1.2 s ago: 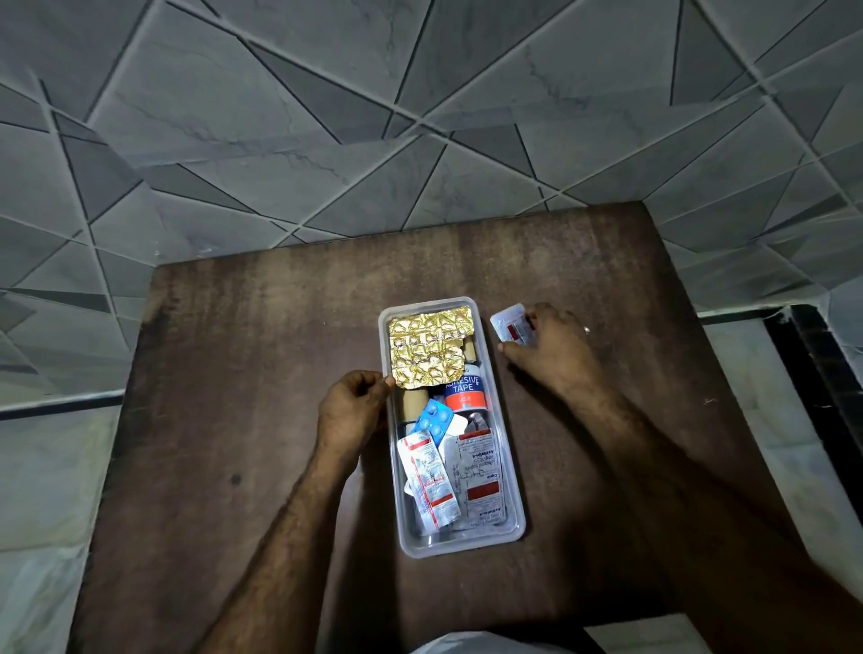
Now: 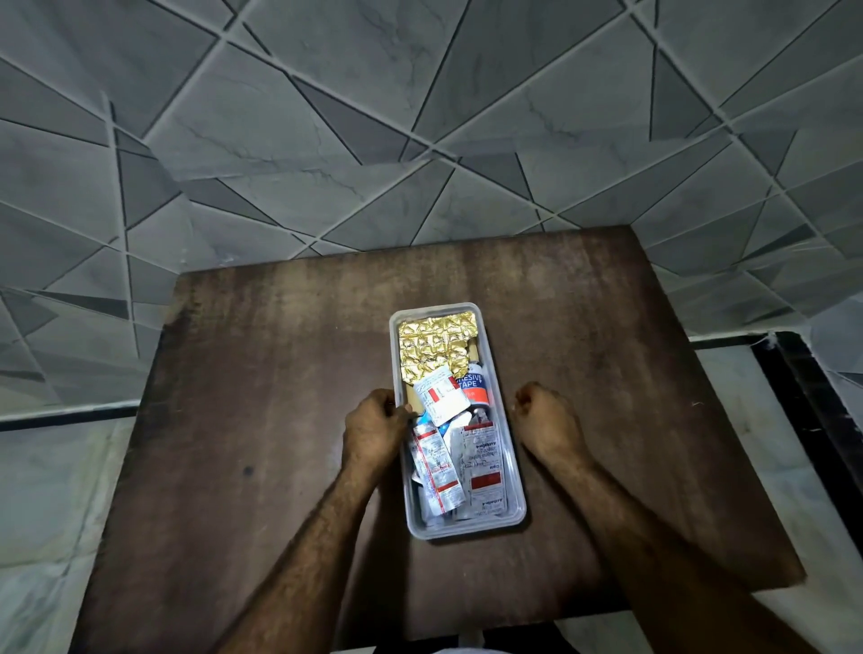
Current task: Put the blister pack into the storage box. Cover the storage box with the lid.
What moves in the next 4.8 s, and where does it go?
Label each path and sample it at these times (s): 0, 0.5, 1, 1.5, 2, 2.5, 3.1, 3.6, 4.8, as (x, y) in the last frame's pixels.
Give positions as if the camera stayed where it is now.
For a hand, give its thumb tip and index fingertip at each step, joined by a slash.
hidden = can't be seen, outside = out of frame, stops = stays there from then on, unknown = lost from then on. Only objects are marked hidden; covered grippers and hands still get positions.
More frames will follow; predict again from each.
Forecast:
clear plastic storage box: (454, 419) (455, 420) (453, 421) (444, 412) stops
blue-grey plastic lid: hidden hidden hidden (519, 400) (555, 386) (503, 371) (454, 386) (438, 403) (438, 407)
left hand: (407, 401)/(401, 398) (421, 411)/(414, 421) (409, 418)/(415, 422) (402, 408)/(409, 416) (401, 409)/(408, 415) (432, 356)/(435, 360) (406, 377)/(418, 371) (390, 388)/(388, 378) (390, 397)/(386, 404)
right hand: (515, 405)/(516, 404) (498, 424)/(500, 425) (494, 425)/(498, 429) (544, 403)/(541, 395) (566, 370)/(567, 364) (491, 374)/(501, 360) (498, 368)/(509, 353) (484, 395)/(488, 389) (473, 396)/(481, 397)

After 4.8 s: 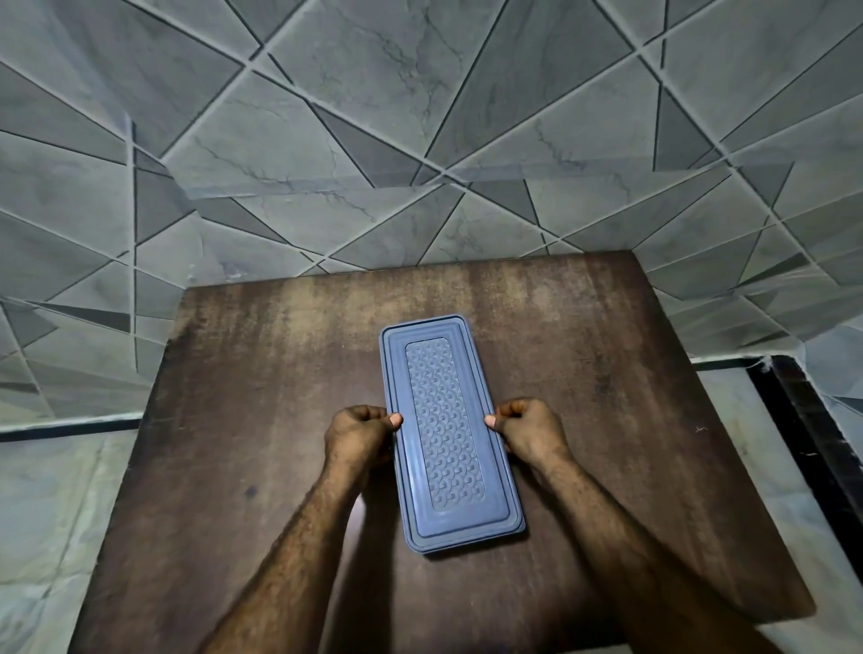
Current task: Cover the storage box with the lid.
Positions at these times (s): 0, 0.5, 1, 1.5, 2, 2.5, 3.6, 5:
left hand: (398, 418)/(394, 426) (401, 420)/(396, 430) (424, 542)/(397, 509) (421, 510)/(398, 494) (406, 424)/(391, 421) (407, 413)/(392, 410) (401, 328)/(397, 331) (407, 460)/(395, 457)
right hand: (482, 419)/(490, 419) (485, 424)/(495, 425) (498, 523)/(510, 486) (491, 488)/(510, 471) (475, 407)/(494, 409) (473, 390)/(487, 391) (451, 309)/(467, 326) (487, 442)/(496, 443)

